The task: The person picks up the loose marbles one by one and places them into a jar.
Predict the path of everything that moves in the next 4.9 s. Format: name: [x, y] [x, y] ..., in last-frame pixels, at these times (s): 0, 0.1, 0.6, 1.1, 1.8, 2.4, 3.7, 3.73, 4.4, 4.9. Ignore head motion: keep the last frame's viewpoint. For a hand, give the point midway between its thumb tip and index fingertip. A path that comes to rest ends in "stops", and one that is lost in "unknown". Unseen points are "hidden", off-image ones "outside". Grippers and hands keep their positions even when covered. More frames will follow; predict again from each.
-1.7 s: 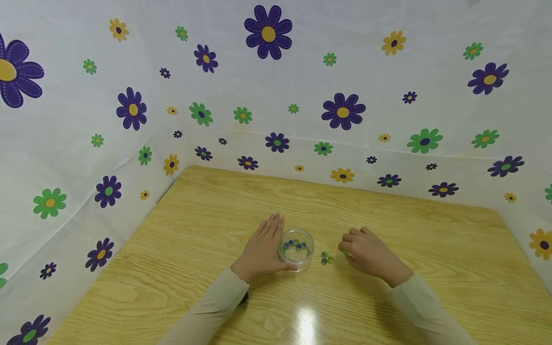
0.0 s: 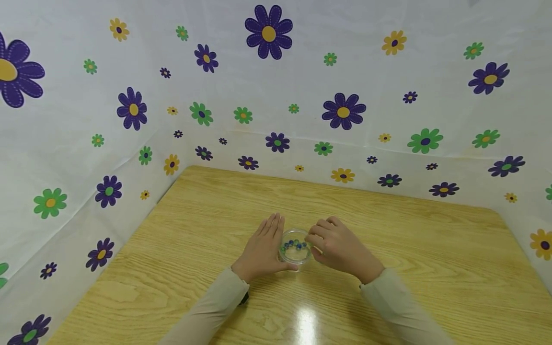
right hand: [298, 240] [296, 240] [291, 242] [297, 241] [312, 242] [319, 250] [319, 254] [319, 253] [324, 256] [330, 256]

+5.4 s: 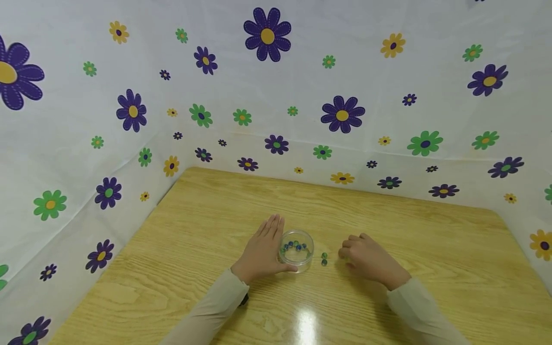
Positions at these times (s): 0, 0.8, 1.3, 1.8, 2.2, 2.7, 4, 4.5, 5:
yellow-green glass marble: [340, 257] [341, 249] [330, 246] [317, 245] [308, 246] hidden hidden hidden hidden
right hand: [333, 256] [327, 244] [315, 241] [304, 241] [296, 242] [289, 247] [312, 251] [313, 256] [313, 257]

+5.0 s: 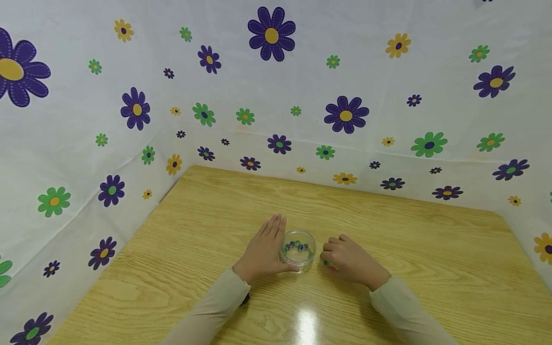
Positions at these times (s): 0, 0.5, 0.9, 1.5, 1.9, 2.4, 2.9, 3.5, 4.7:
blue-green glass marble: [326, 263] [326, 263] [327, 265] [334, 267] [339, 270] [345, 269] [349, 268] [353, 266] [347, 252]
right hand: [314, 257] [314, 258] [315, 260] [321, 263] [325, 265] [332, 264] [337, 264] [340, 260] [333, 247]

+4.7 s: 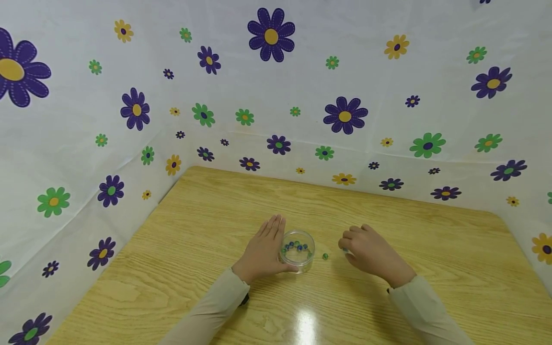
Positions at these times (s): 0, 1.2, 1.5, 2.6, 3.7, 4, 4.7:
blue-green glass marble: [346, 252] [321, 242] [316, 245] hidden hidden hidden hidden
right hand: [332, 247] [307, 238] [302, 241] [301, 245] [317, 246] [317, 247] [315, 250]

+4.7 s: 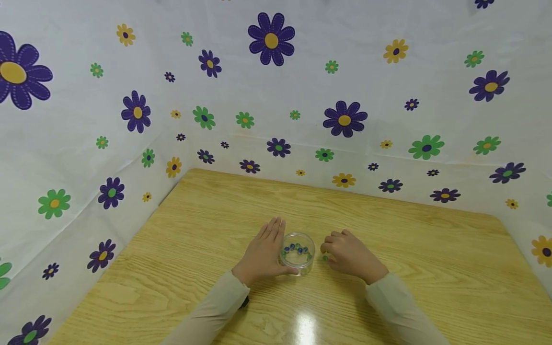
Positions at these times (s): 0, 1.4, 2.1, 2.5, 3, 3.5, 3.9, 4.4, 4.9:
green glass marble: [325, 258] [330, 259] [335, 257] [335, 252] [325, 247] [315, 245] [310, 247] hidden hidden
right hand: [315, 252] [317, 256] [322, 251] [322, 246] [312, 242] [302, 240] [298, 241] [297, 241] [302, 241]

